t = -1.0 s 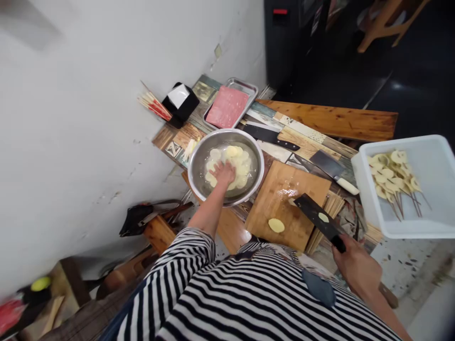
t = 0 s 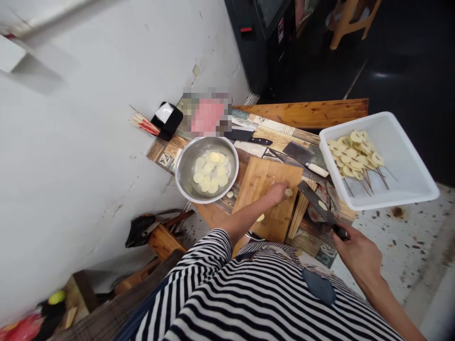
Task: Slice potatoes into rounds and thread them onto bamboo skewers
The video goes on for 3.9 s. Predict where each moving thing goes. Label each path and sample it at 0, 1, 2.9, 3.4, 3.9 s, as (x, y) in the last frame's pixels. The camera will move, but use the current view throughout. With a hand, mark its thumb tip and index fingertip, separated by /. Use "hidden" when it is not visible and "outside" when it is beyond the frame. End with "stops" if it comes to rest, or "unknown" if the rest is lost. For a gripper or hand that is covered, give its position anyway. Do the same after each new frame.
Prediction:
dark-bladed kitchen knife: (321, 207) (282, 209) hidden (284, 202) (280, 202)
peeled potato chunk: (260, 218) hidden (271, 201) (270, 207) (271, 198)
left hand: (286, 197)/(289, 190) (273, 206)/(274, 189) (274, 199)/(267, 198) (273, 215)/(268, 202) (270, 205)/(266, 202)
right hand: (334, 228)/(336, 223) (289, 223)/(289, 213) unknown

